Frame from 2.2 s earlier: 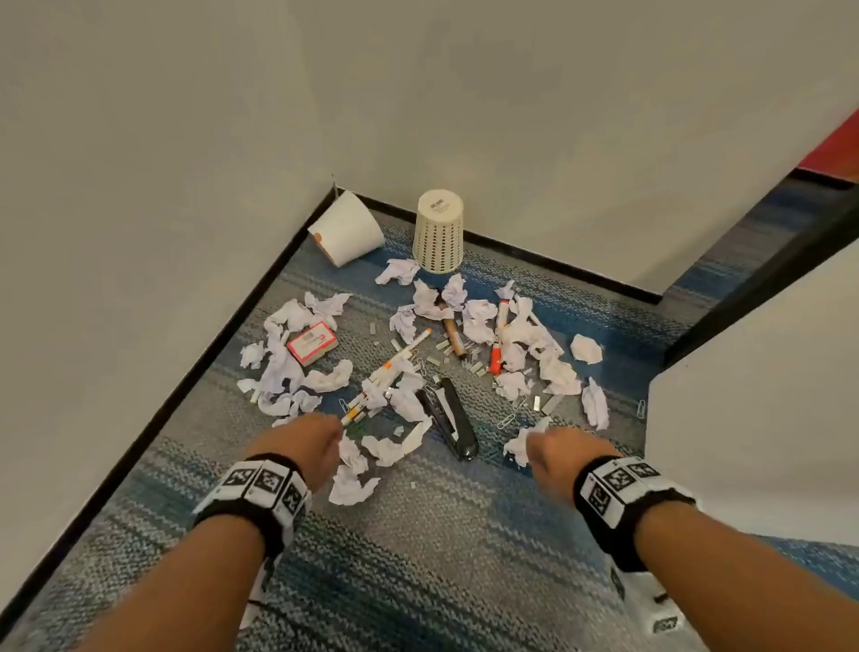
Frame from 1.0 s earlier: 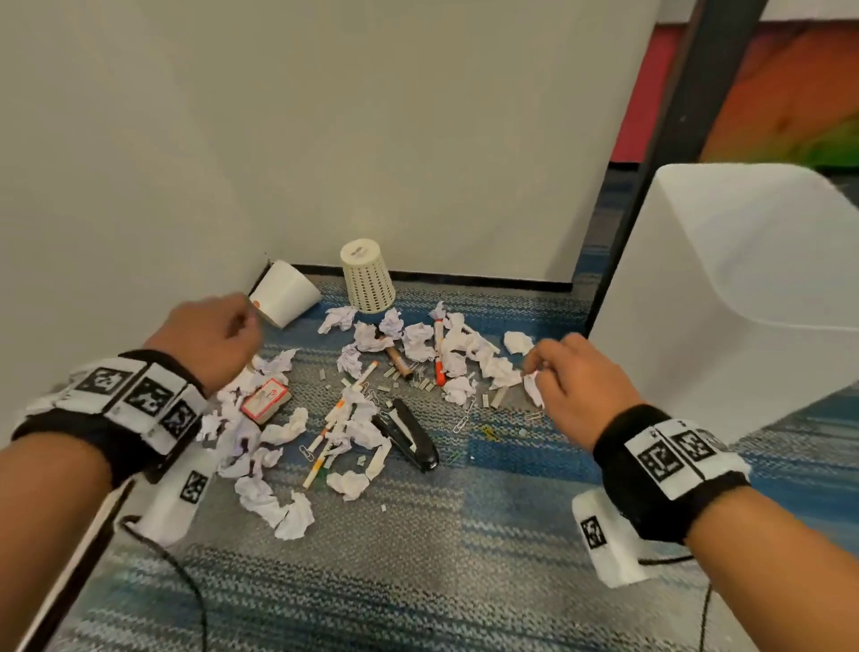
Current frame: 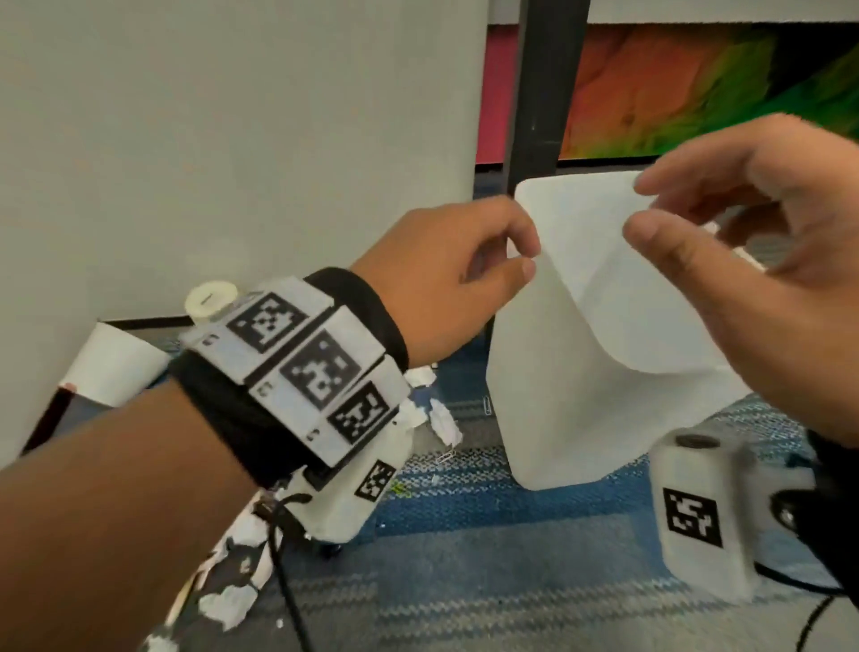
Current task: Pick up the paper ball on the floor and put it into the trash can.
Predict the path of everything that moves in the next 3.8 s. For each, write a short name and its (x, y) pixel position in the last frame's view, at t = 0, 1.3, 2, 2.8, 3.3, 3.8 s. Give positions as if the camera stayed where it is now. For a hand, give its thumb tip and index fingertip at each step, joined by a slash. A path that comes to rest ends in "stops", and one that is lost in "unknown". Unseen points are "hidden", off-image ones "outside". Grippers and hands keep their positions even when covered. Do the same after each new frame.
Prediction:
crumpled white paper ball: (228, 605) (217, 532) hidden hidden hidden hidden
crumpled white paper ball: (444, 423) (444, 423) (444, 423) (444, 423) (447, 403) (695, 245)
crumpled white paper ball: (352, 448) (352, 448) (352, 448) (352, 448) (404, 402) (549, 272)
left hand: (535, 257)/(545, 254) (208, 547)/(211, 512) (627, 295)/(667, 235) (328, 462)/(337, 427) (378, 434)/(373, 414) (550, 281)/(584, 217)
right hand: (628, 217)/(626, 178) (248, 530)/(244, 525) (670, 282)/(666, 197) (437, 449)/(425, 414) (435, 420)/(429, 363) (653, 279)/(759, 207)

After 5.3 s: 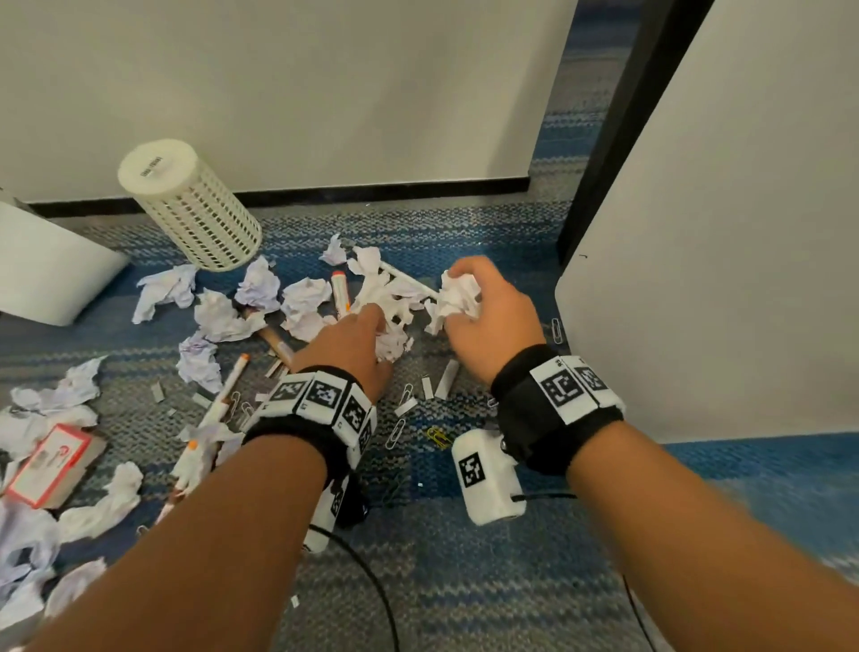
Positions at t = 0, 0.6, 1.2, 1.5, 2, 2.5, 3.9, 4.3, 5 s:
crumpled white paper ball: (455, 298) (458, 292) (462, 283) (833, 8) hidden hidden hidden hidden hidden
crumpled white paper wad: (389, 329) (394, 299) (385, 327) (537, 154) hidden hidden hidden hidden hidden
crumpled white paper wad: (204, 450) hidden hidden hidden hidden hidden (186, 485) (179, 590) outside
left hand: (389, 358)/(381, 330) (406, 339)/(378, 276) (372, 305)/(359, 303) (504, 25)/(544, 3) unknown
right hand: (455, 317)/(444, 278) (466, 296)/(468, 287) (416, 277)/(455, 281) unknown

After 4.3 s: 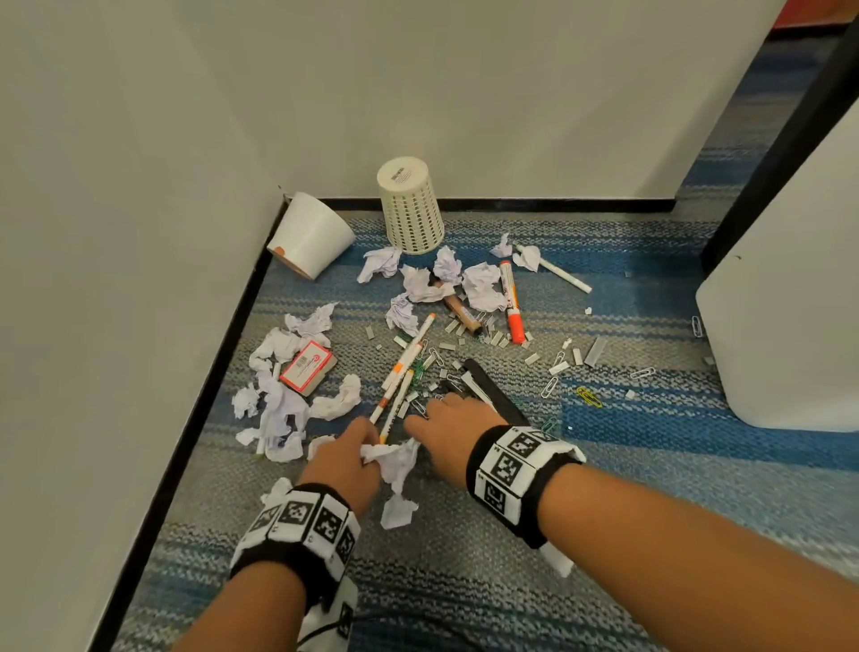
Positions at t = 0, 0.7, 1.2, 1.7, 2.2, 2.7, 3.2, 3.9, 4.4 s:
crumpled white paper wad: (392, 461) (335, 499) (371, 447) (737, 241) outside hidden hidden hidden hidden
crumpled white paper ball: (278, 493) (287, 501) (289, 440) (635, 225) outside hidden hidden hidden hidden
crumpled white paper scrap: (397, 511) (397, 511) (397, 511) hidden hidden hidden hidden (309, 462) hidden
small crumpled white paper ball: hidden (301, 479) (301, 479) (301, 479) (301, 479) (301, 479) (301, 479) (345, 420) (645, 286)
left hand: (370, 454)/(374, 445) (321, 524)/(274, 482) (312, 458)/(281, 404) (621, 223)/(578, 188) outside outside (378, 511)/(369, 481) (312, 465)/(322, 463) (449, 329)/(460, 294)
right hand: (436, 444)/(414, 426) (352, 531)/(353, 476) (386, 474)/(352, 420) (772, 178)/(735, 207) outside outside (479, 435)/(469, 426) (359, 453)/(342, 429) (559, 301)/(546, 278)

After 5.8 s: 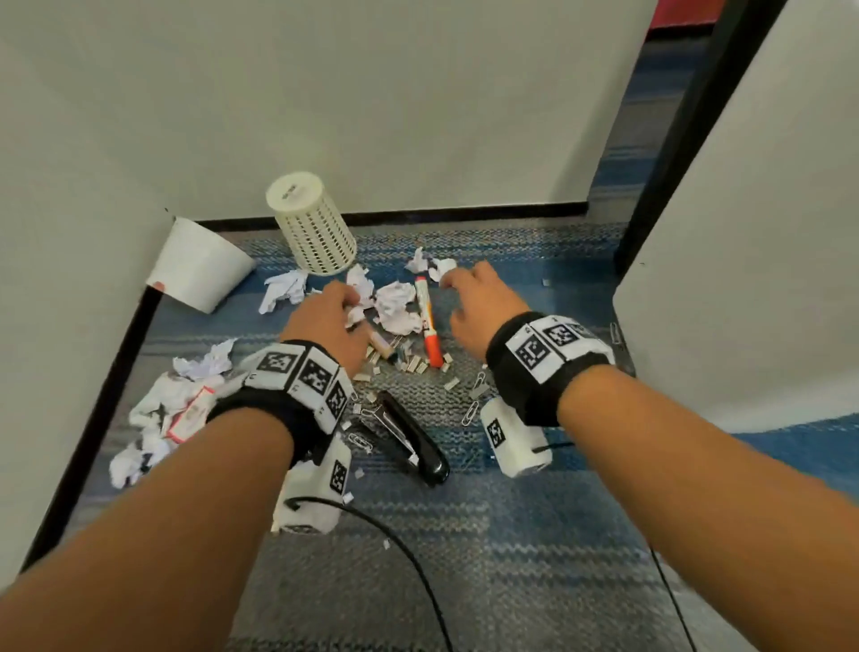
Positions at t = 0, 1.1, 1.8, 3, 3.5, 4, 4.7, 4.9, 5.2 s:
crumpled white paper ball: (354, 316) (360, 294) (335, 310) hidden hidden hidden hidden hidden hidden
crumpled white paper ball: (360, 282) (359, 279) (336, 295) hidden hidden hidden hidden hidden hidden
small crumpled white paper ball: (442, 270) (420, 253) hidden hidden hidden hidden hidden hidden hidden
crumpled white paper ball: (395, 297) (395, 297) (391, 280) hidden hidden hidden hidden hidden hidden
crumpled white paper ball: (400, 321) (400, 321) (400, 321) hidden hidden hidden (384, 333) (386, 325) (394, 325)
left hand: (360, 322)/(357, 298) (376, 294)/(348, 280) (327, 261)/(320, 263) unknown
right hand: (458, 310)/(444, 281) (414, 262)/(429, 249) (392, 282)/(401, 272) unknown

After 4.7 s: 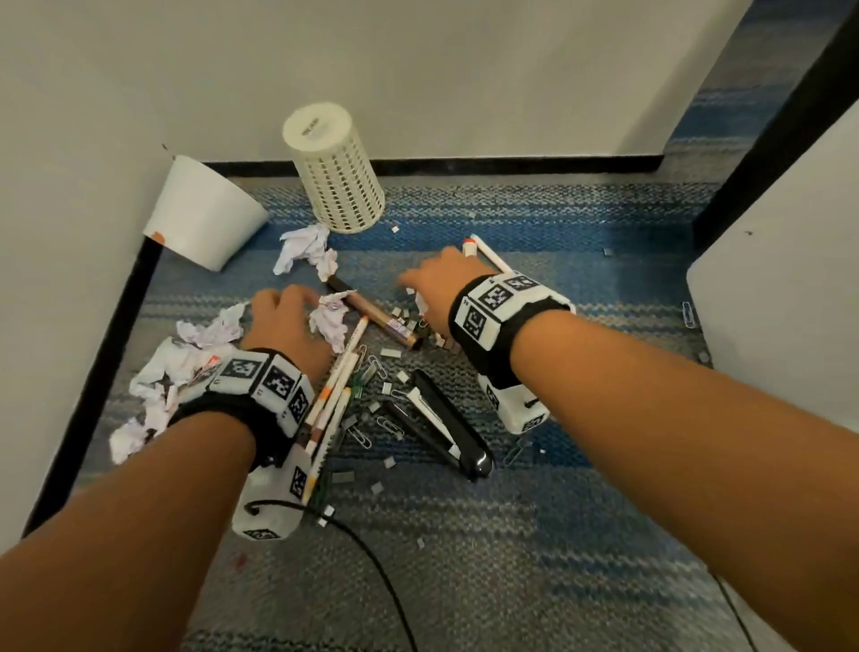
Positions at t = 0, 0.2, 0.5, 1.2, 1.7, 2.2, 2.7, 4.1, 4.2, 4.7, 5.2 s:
crumpled white paper ball: (419, 302) (423, 294) (437, 295) hidden hidden hidden hidden hidden hidden hidden hidden
crumpled white paper ball: (305, 249) (305, 249) (305, 249) (305, 249) (305, 249) (305, 249) (291, 260) (339, 312) (360, 325) (640, 176) hidden
crumpled white paper ball: (212, 328) (212, 328) (212, 328) (212, 328) (212, 328) (212, 328) (227, 321) (251, 350) (256, 339) (438, 137) hidden
left hand: (326, 339)/(316, 304) (357, 340)/(326, 280) (348, 313)/(333, 276) unknown
right hand: (430, 302)/(399, 277) (427, 294)/(403, 282) (401, 294)/(404, 280) unknown

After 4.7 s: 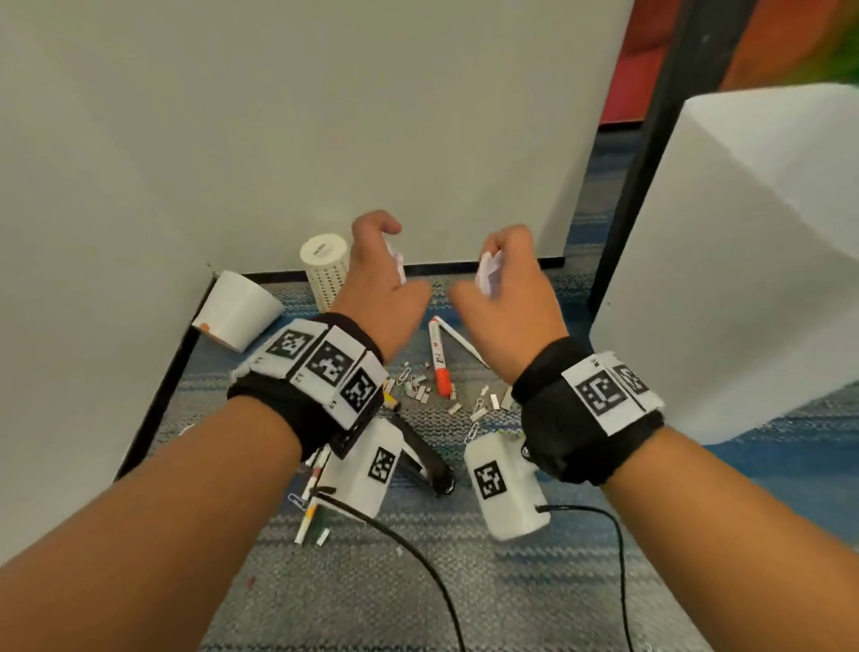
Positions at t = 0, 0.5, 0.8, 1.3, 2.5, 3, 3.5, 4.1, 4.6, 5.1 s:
crumpled white paper ball: (395, 259) outside hidden hidden hidden hidden hidden hidden hidden hidden
elongated crumpled white paper: (274, 466) (274, 466) (274, 466) (274, 466) (425, 371) outside hidden hidden hidden hidden
crumpled white paper wad: hidden hidden hidden hidden (325, 373) outside hidden hidden hidden hidden
small crumpled white paper ball: hidden hidden hidden hidden hidden hidden (224, 585) (172, 557) (110, 488) (135, 468)
left hand: (419, 280)/(406, 229) (847, 118)/outside (641, 215)/(676, 198) (223, 491)/(234, 468) (298, 370)/(336, 342) outside (526, 323)/(551, 302) (212, 569)/(203, 540) (171, 492)/(148, 496) (184, 468)/(170, 468)
right hand: (453, 284)/(476, 256) outside (800, 179)/(751, 156) (343, 457)/(333, 452) (421, 378)/(401, 337) outside (547, 330)/(530, 306) (287, 443)/(262, 418) (267, 412)/(266, 410) (215, 429)/(224, 411)

